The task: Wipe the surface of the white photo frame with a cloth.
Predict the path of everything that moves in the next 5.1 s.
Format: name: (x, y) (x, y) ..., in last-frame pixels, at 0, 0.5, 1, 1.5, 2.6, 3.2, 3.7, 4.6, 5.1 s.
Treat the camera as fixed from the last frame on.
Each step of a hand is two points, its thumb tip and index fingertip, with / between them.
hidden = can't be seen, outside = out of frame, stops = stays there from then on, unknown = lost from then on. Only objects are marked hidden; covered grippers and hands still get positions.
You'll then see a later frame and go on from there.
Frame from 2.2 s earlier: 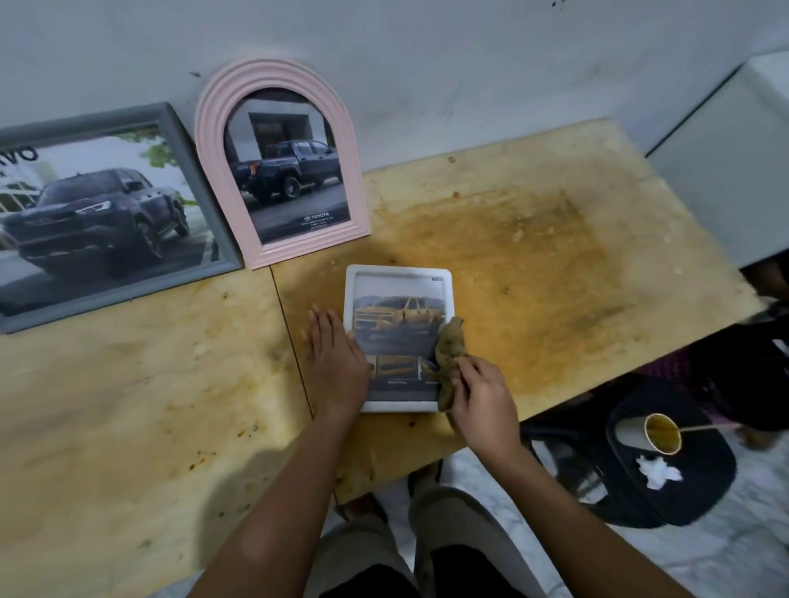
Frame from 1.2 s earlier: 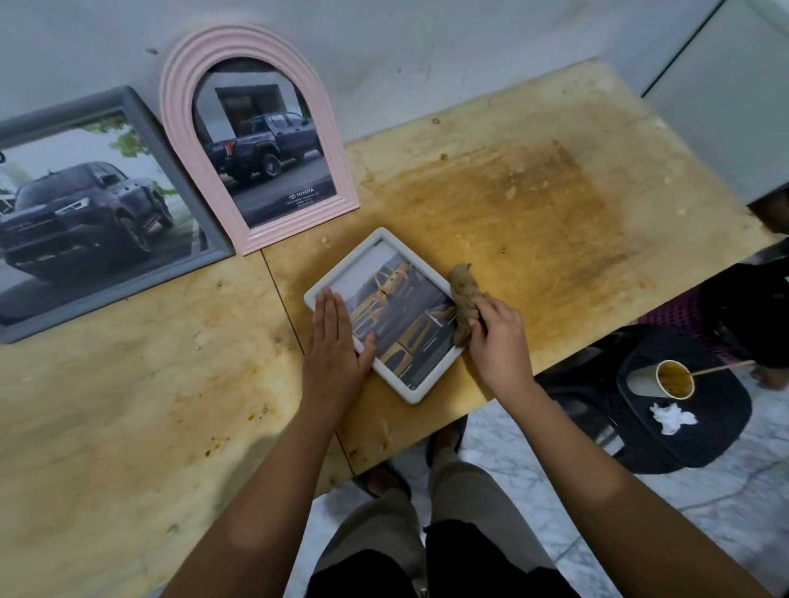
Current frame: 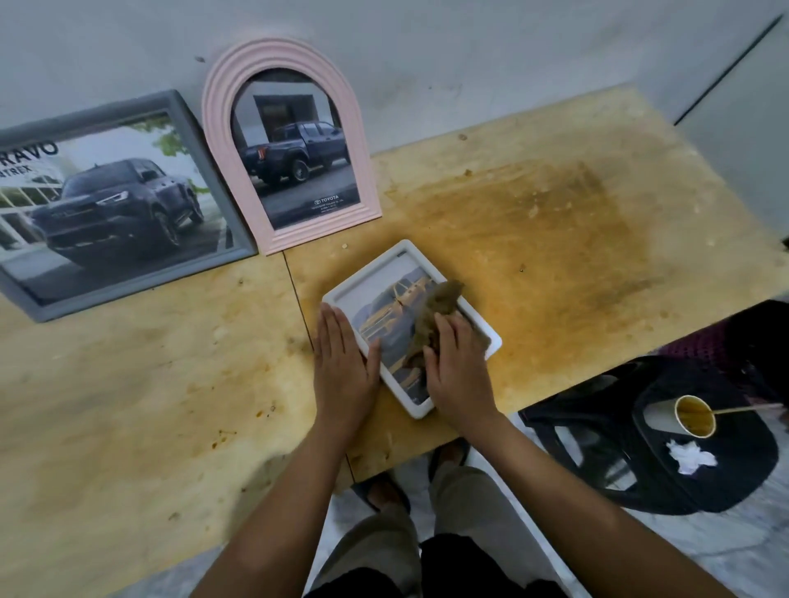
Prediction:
brown cloth: (433, 319) (411, 299) (388, 301) (398, 330) (515, 293) (504, 310) (438, 287) (465, 306) (524, 296)
left hand: (378, 340)/(333, 308) (370, 338)/(334, 307) (367, 339)/(331, 309) (368, 339)/(333, 306) (370, 340)/(333, 304) (359, 321)/(338, 287) (358, 322)/(342, 283) (359, 325)/(341, 284) (355, 317)/(340, 284)
right hand: (429, 343)/(439, 318) (392, 314)/(408, 280) (377, 330)/(365, 294) (408, 361)/(383, 332) (524, 278)/(509, 284) (505, 330)/(506, 309) (443, 283)/(433, 252) (478, 317)/(468, 316) (535, 298)/(539, 279)

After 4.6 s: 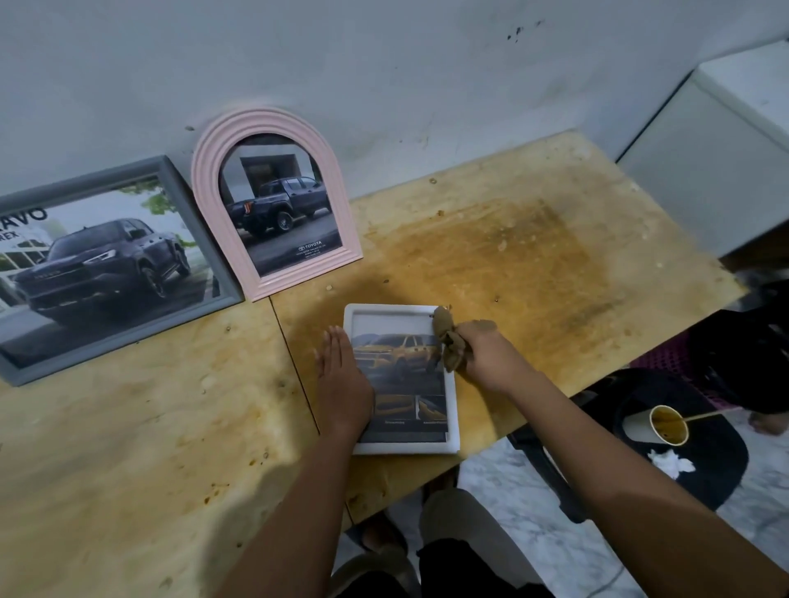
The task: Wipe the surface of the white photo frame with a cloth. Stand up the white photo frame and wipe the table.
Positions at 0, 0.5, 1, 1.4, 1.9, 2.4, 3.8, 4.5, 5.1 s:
white photo frame: (399, 377) (398, 374) (396, 377) (396, 358) (385, 320) (364, 349) (465, 147) (467, 118) (455, 144)
brown cloth: (450, 340) (504, 327) (515, 340) stops
left hand: (349, 365)/(331, 326) (345, 357)/(329, 325) (348, 376)/(336, 341) (348, 357)/(331, 320) (324, 310)/(332, 292) (319, 344)/(319, 313) (395, 183)/(394, 183) (397, 184)/(404, 178) (391, 213)/(391, 208)
right hand: (463, 350)/(453, 350) (514, 329)/(516, 311) (446, 370)/(437, 347) (452, 356)/(450, 323) (451, 328)/(442, 316) (398, 315)/(391, 315) (463, 179)/(455, 190) (487, 202)/(478, 195) (468, 228)/(471, 210)

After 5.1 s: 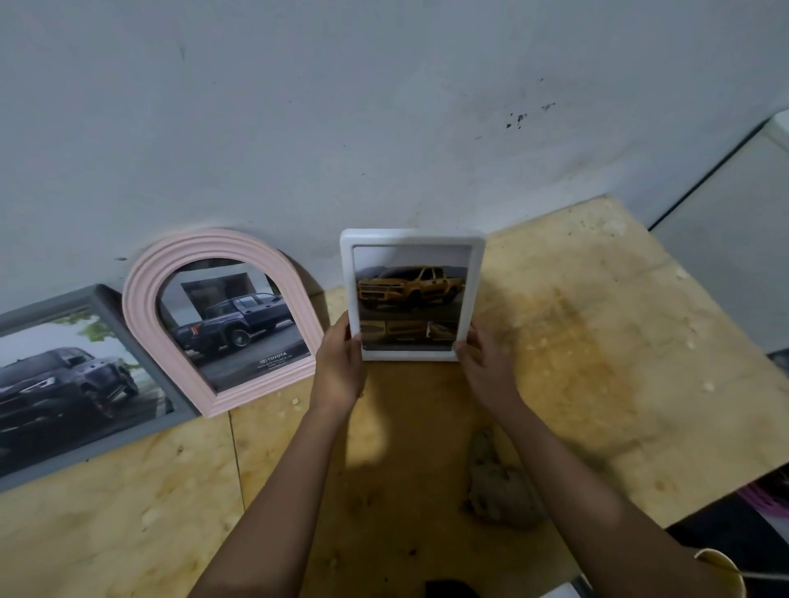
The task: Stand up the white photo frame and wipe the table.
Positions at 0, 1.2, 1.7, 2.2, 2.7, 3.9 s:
white photo frame: (411, 297) (345, 413) stops
brown cloth: (499, 487) (330, 596) outside outside outside outside
left hand: (360, 329)/(363, 318) outside/(165, 583) outside/(154, 579) outside/(168, 575) outside outside
right hand: (456, 340)/(463, 314) outside/(307, 585) outside outside/(239, 580) (173, 594)/(190, 561) (124, 595)/outside

